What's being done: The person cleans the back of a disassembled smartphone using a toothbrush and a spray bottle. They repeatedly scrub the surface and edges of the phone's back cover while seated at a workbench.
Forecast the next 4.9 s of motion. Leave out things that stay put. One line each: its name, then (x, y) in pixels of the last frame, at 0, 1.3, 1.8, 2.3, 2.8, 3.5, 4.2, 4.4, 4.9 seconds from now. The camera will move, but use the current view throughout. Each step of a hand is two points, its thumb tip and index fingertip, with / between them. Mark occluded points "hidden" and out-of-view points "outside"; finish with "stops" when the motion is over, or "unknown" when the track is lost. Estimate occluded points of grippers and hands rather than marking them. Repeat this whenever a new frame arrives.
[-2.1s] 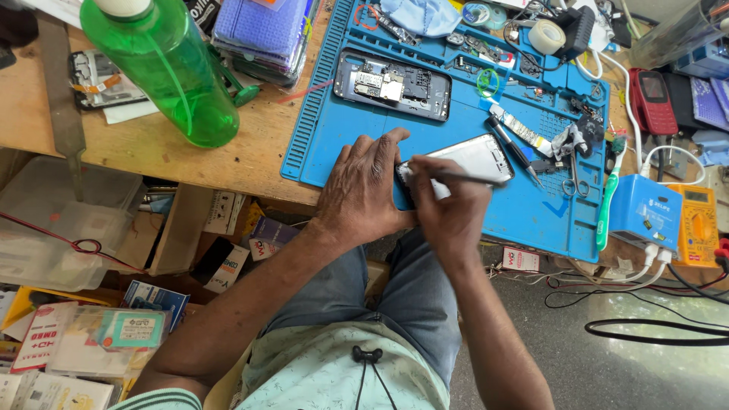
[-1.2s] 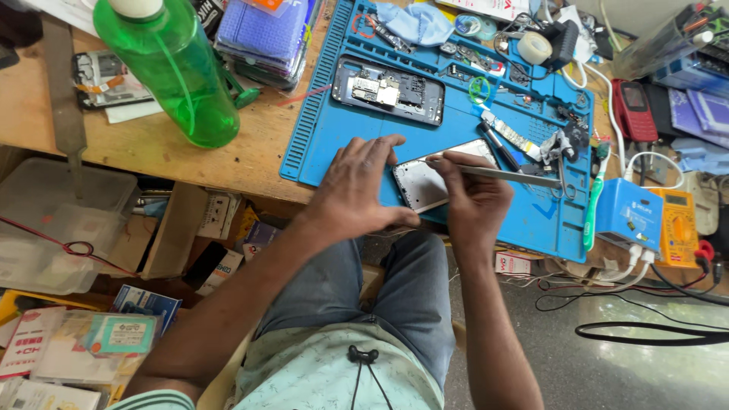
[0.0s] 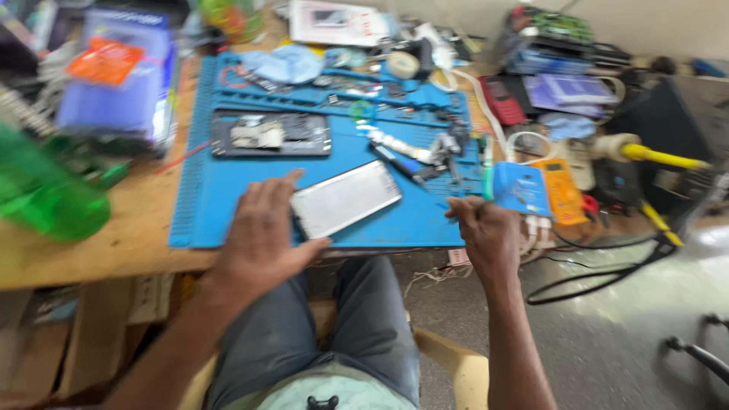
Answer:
phone frame with silver plate and battery: (345, 199) (308, 207) (316, 196) (314, 196) (316, 192) (326, 201) (329, 201) (332, 198) (361, 213)
metal tweezers: (453, 210) (417, 176) (417, 176) (417, 176) (417, 176) (417, 176) (488, 173) (465, 179) (414, 192)
small crumpled grey cloth: (442, 146) (266, 184) (303, 178) (323, 172) (340, 181) (420, 157) stops
left hand: (327, 242)/(298, 166) (352, 263)/(344, 209) (349, 269)/(345, 211) (345, 273)/(344, 214) (348, 273)/(346, 214) (278, 225)/(256, 141) (280, 229)/(264, 141) (290, 225)/(275, 135) (319, 184)/(329, 170)
right hand: (455, 197)/(452, 211) (267, 178)/(255, 172) (307, 163)/(303, 156) (318, 176)/(321, 170) (338, 175)/(347, 171) (446, 191)/(441, 176) (501, 176)/(497, 153) (389, 243)/(394, 210) (389, 213)/(385, 204)

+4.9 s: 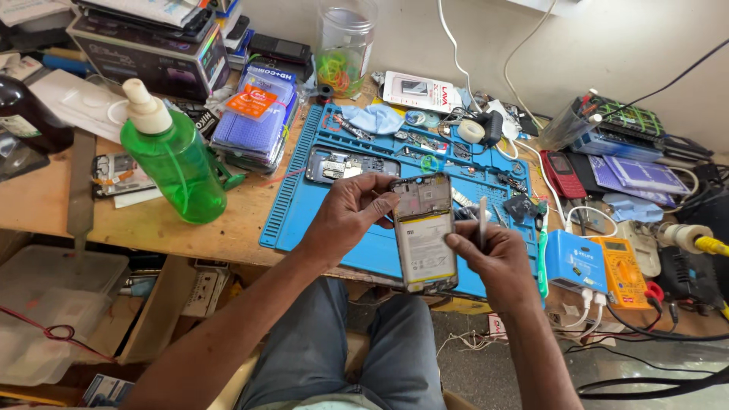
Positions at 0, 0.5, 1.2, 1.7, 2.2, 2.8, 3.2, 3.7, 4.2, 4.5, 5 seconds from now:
phone frame with silver plate and battery: (425, 233) (408, 247) (408, 248) (406, 247) (406, 247) (419, 232) (440, 195) (407, 226) (398, 216) (404, 218) (389, 219)
metal tweezers: (482, 222) (501, 218) (474, 206) (470, 206) (470, 207) (505, 232) (491, 248) (486, 293) (520, 288) (526, 288) (478, 224)
left hand: (394, 199)/(404, 189) (402, 199)/(409, 200) (399, 200)/(402, 195) (399, 199)/(404, 195) (397, 198)/(402, 195) (390, 190)/(398, 182) (375, 176)/(370, 148) (395, 216)/(406, 191) (399, 195)/(405, 189) (401, 212)/(411, 193) (365, 244)/(379, 208)
right hand: (451, 239)/(447, 231) (506, 204)/(469, 202) (437, 201)/(435, 197) (431, 201)/(430, 196) (431, 201)/(430, 196) (485, 218)/(483, 202) (464, 230)/(470, 212) (453, 294)/(459, 247) (493, 273)/(497, 254) (498, 271)/(500, 256) (492, 217)/(504, 227)

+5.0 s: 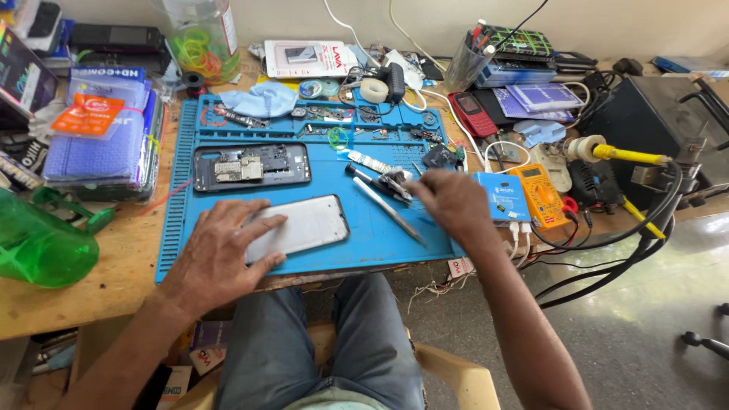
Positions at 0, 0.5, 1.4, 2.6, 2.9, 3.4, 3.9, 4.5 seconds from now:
phone frame with silver plate and battery: (294, 228) (290, 222) (290, 222) (290, 222) (290, 222) (288, 209) stops
green and white toothbrush: (472, 192) (475, 198) (277, 159) (69, 235) (105, 234) (371, 232) (335, 200) (339, 202)
left hand: (281, 259)/(284, 217) (222, 284)/(202, 249) (34, 203)/outside (82, 189)/outside (47, 201)/outside (307, 238)/(314, 202) (312, 233)/(317, 210) (311, 232)/(315, 210)
right hand: (408, 189)/(423, 195) (478, 188)/(486, 182) (290, 174)/(277, 134) (51, 209)/(31, 159) (112, 225)/(94, 167) (376, 248)/(372, 213) (344, 216)/(337, 187) (348, 222)/(342, 192)

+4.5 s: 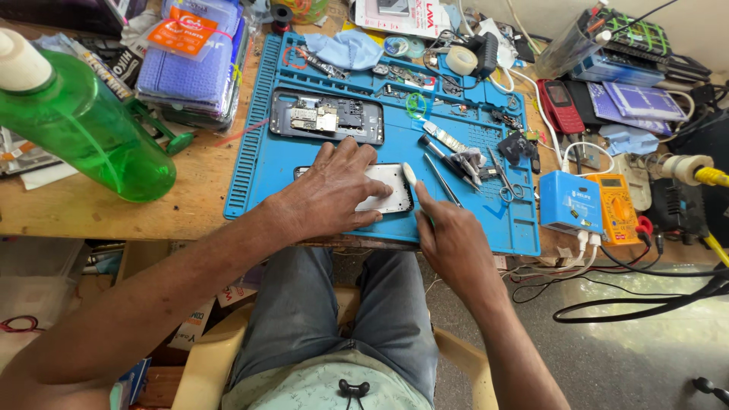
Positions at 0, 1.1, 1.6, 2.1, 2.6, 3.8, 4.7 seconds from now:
green and white toothbrush: (418, 195) (424, 213) (415, 196) stops
right hand: (418, 215)/(417, 183) (422, 234)/(420, 202) (415, 213)/(416, 183) (418, 214)/(419, 183) (416, 214)/(416, 182) (419, 211)/(417, 181) (417, 221)/(417, 188)

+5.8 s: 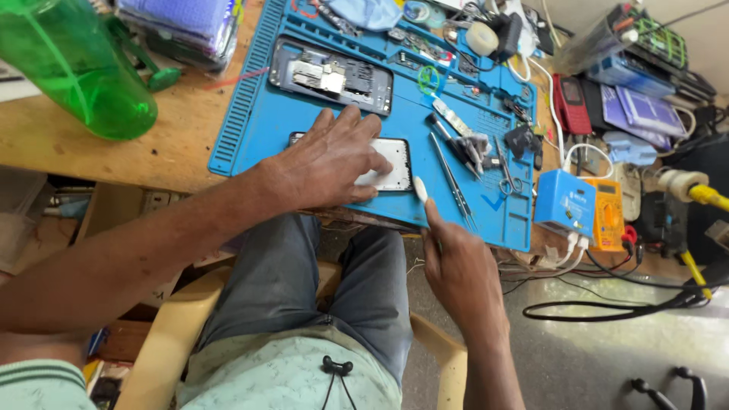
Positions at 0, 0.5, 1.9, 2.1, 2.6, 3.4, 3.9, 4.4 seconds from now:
phone frame with silver plate and battery: (364, 163) (369, 166) (394, 154) stops
metal tweezers: (452, 180) (452, 180) (500, 168) (499, 167) (491, 162) (471, 155) (462, 152) (465, 141)
green and white toothbrush: (427, 211) (531, 163) stops
left hand: (368, 199)/(380, 176) (373, 189)/(387, 166) (385, 180)/(412, 147) (386, 181)/(412, 146) (386, 182)/(411, 147) (387, 182)/(406, 147) (385, 184)/(400, 151) (386, 182)/(396, 153)
right hand: (420, 236)/(422, 200) (512, 182)/(521, 173) (441, 174)/(448, 163) (440, 175)/(446, 162) (435, 167)/(443, 155) (432, 153)/(439, 141) (431, 150)/(437, 139) (431, 145)/(438, 135)

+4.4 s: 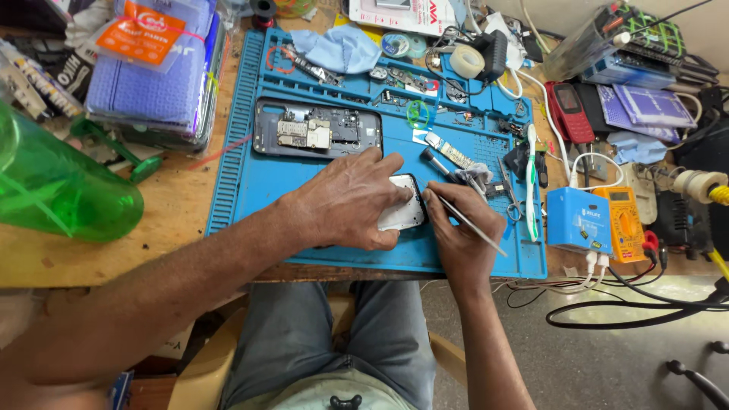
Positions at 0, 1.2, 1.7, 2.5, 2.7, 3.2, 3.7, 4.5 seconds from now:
metal tweezers: (467, 222) (473, 184) (464, 168) (469, 241) (469, 242) (465, 234) (456, 254) (456, 257)
right hand: (428, 193)/(433, 182) (423, 173)/(427, 165) (426, 170)/(429, 166) (426, 199)/(429, 188) (429, 205)/(433, 195) (426, 208)/(429, 196) (427, 219)/(426, 202) (427, 217)/(425, 202)

